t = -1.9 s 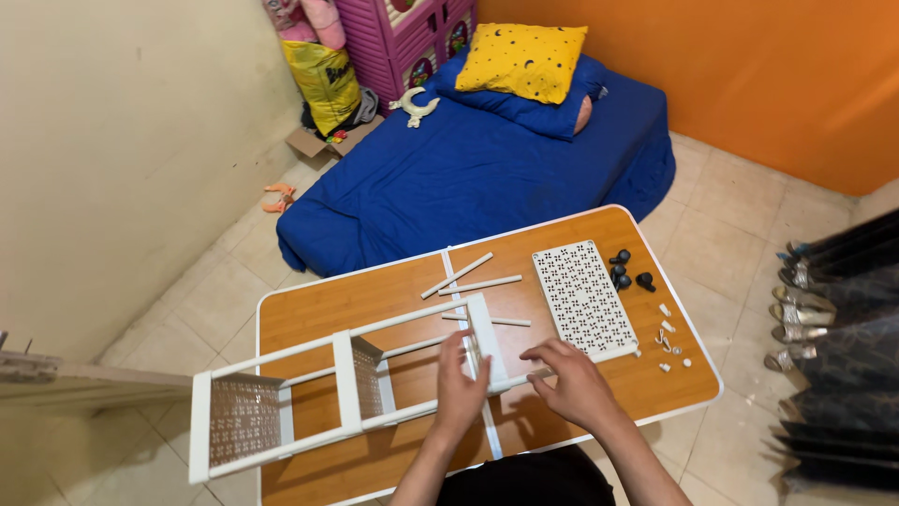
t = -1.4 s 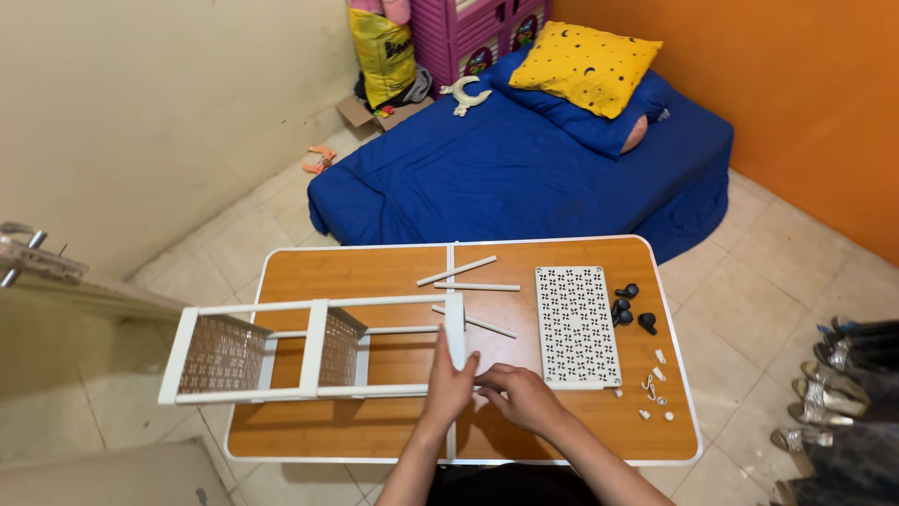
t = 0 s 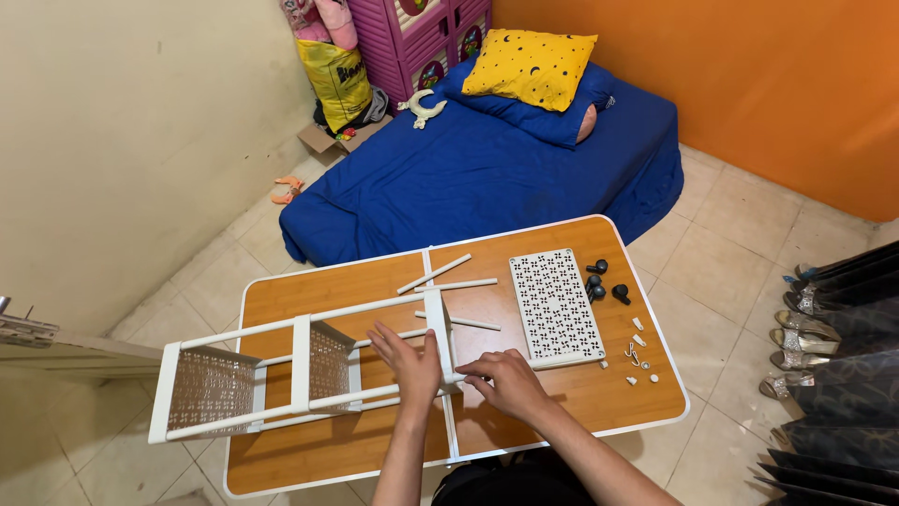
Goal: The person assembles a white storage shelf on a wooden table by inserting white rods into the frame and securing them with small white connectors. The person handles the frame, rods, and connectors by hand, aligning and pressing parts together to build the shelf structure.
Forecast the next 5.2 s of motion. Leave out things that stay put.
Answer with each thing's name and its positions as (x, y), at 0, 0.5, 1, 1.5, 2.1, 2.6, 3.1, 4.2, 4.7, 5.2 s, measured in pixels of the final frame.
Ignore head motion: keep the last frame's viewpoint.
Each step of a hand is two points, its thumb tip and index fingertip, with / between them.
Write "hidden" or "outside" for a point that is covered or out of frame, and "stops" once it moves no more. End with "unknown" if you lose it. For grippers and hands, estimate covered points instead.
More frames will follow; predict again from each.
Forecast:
left hand: (431, 334)/(377, 326) (455, 348)/(421, 313) (465, 383)/(474, 359) (464, 382)/(468, 366) (467, 382)/(467, 356) (468, 380)/(468, 361) (466, 379)/(467, 357) stops

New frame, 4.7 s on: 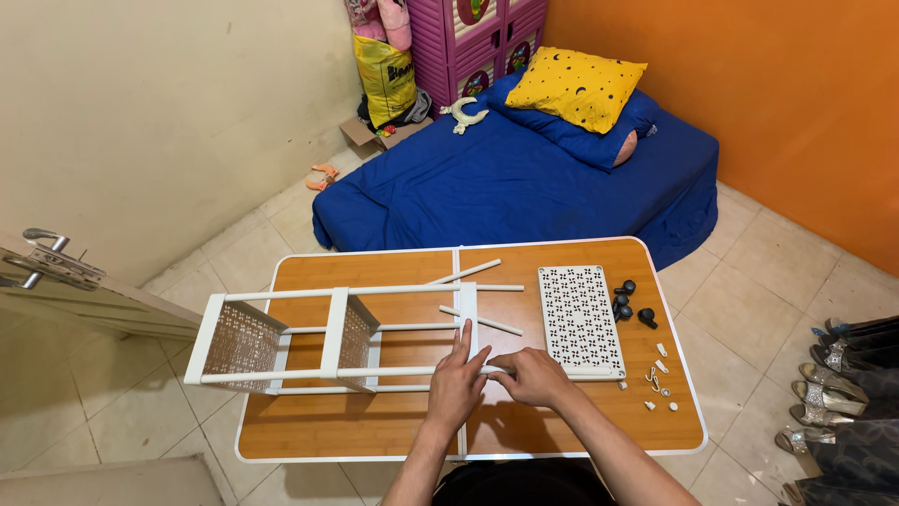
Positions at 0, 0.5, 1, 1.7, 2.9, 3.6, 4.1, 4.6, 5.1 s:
right hand: (493, 377)/(493, 368) (490, 379)/(492, 372) (493, 375)/(496, 367) (490, 373)/(500, 375) (485, 373)/(490, 371) (495, 375)/(499, 366) (495, 372)/(499, 372) (495, 372)/(499, 378) (493, 372)/(501, 387)

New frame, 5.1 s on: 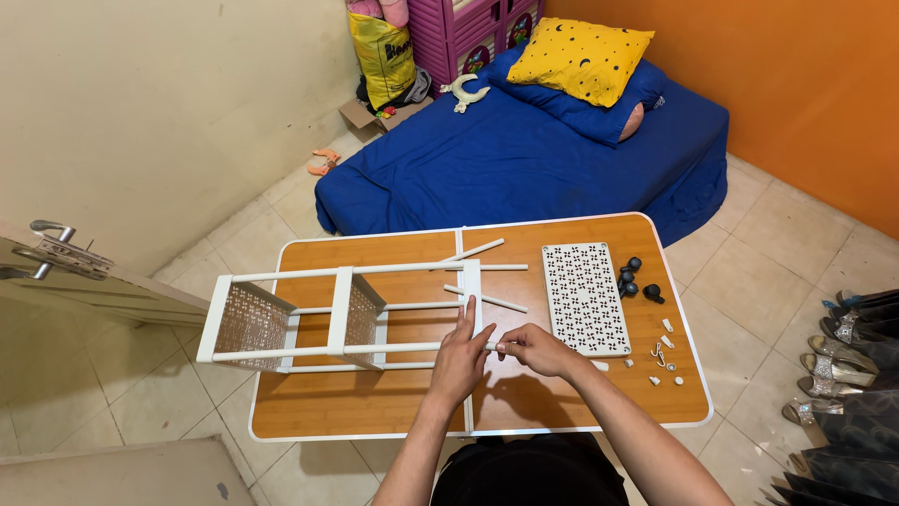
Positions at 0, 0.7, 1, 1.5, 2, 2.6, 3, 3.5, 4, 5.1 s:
white rod: (548, 356) (543, 358) (540, 359) (524, 364) (527, 350) (547, 327) (560, 337) (593, 302) (595, 291) (588, 302)
left hand: (485, 353)/(495, 325) (485, 354)/(494, 325) (488, 353)/(496, 344) (487, 352)/(490, 346) (490, 355)/(492, 323) (514, 355)/(519, 333) (525, 365)/(519, 349) (531, 374)/(508, 349) (549, 373)/(526, 354) (521, 352)/(523, 333)
right hand: (496, 348)/(504, 362) (496, 346)/(504, 366) (496, 347)/(504, 366) (498, 348)/(503, 371) (519, 341)/(513, 354) (554, 323)/(552, 316) (600, 317)/(588, 317) (603, 328)/(602, 328) (593, 342)/(598, 327) (525, 347)/(523, 340)

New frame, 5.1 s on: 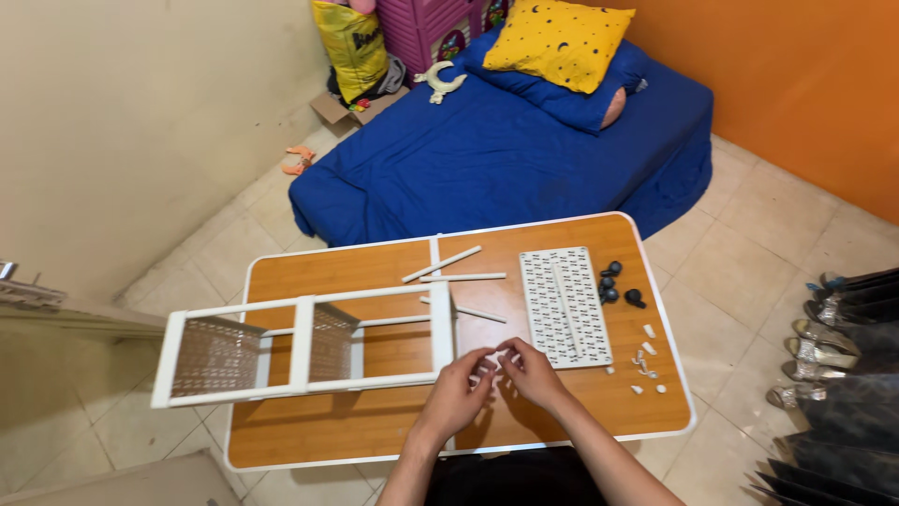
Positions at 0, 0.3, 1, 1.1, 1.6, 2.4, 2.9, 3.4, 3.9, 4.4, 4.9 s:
left hand: (492, 373)/(494, 352) (435, 361)/(432, 337) (425, 380)/(426, 370) (425, 378)/(426, 369) (442, 382)/(440, 374) (450, 335)/(434, 323) (458, 329)/(422, 312) (464, 323)/(407, 309) (447, 335)/(421, 315) (453, 346)/(423, 318) (451, 345)/(449, 327)
right hand: (502, 359)/(500, 350) (451, 346)/(455, 329) (445, 357)/(450, 353) (445, 359)/(450, 353) (450, 367)/(452, 361) (451, 373)/(453, 369) (458, 376)/(454, 376) (468, 372)/(461, 372) (448, 373)/(449, 377) (446, 371)/(443, 377) (449, 367)/(457, 327)

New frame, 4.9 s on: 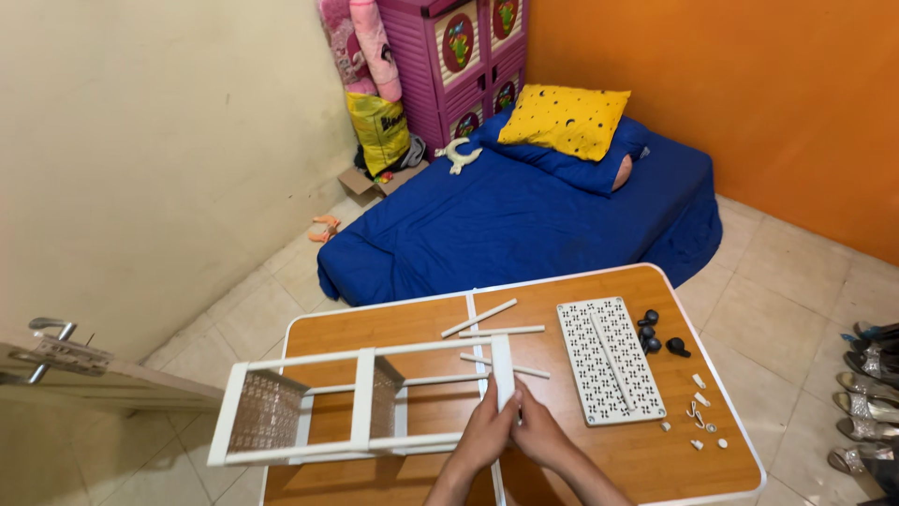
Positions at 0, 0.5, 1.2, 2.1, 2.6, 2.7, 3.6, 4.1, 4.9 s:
left hand: (512, 392)/(503, 375) (498, 432)/(500, 406) (510, 440)/(502, 430) (505, 434)/(504, 432) (503, 434)/(503, 433) (505, 434)/(503, 434) (509, 436)/(501, 428) stops
right hand: (506, 417)/(510, 375) (498, 411)/(504, 388) (502, 422)/(504, 413) (506, 419)/(503, 420) (505, 420)/(502, 420) (506, 420)/(502, 421) (508, 417)/(507, 425) stops

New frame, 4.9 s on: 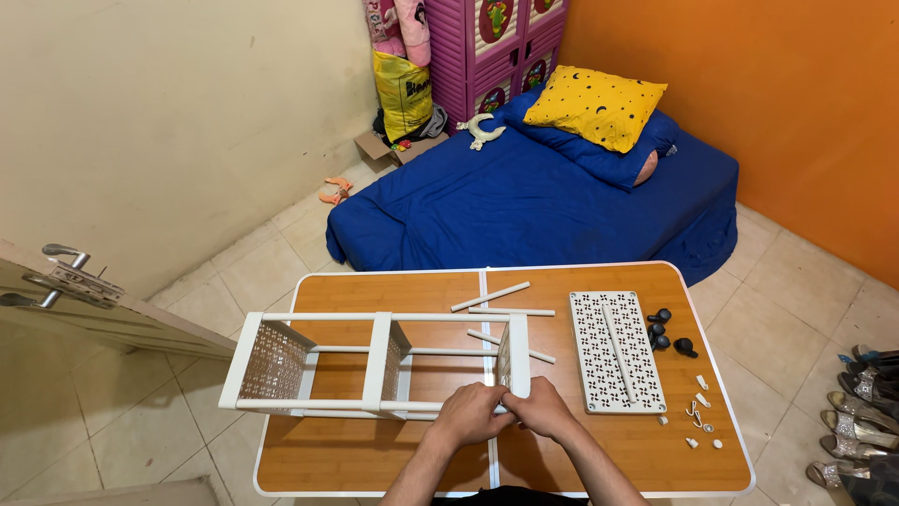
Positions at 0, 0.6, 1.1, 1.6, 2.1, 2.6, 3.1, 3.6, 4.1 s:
white three-tier shelf frame: (385, 364) (381, 363) (381, 365) (380, 361) (382, 362) (377, 383) (380, 401) (388, 411) (394, 422)
left hand: (509, 418)/(501, 407) (512, 419)/(501, 405) (512, 418)/(502, 399) (508, 412)/(503, 393) (501, 410)/(504, 393) (433, 351)/(429, 329) (492, 396)/(495, 377) (525, 444)/(537, 418) (523, 475)/(543, 452)
right hand: (505, 396)/(510, 408) (506, 397)/(512, 409) (508, 398)/(518, 414) (503, 391)/(503, 395) (506, 379)/(513, 359) (515, 406)/(519, 385) (525, 441)/(528, 430) (540, 430)/(527, 423) (510, 410)/(519, 396)

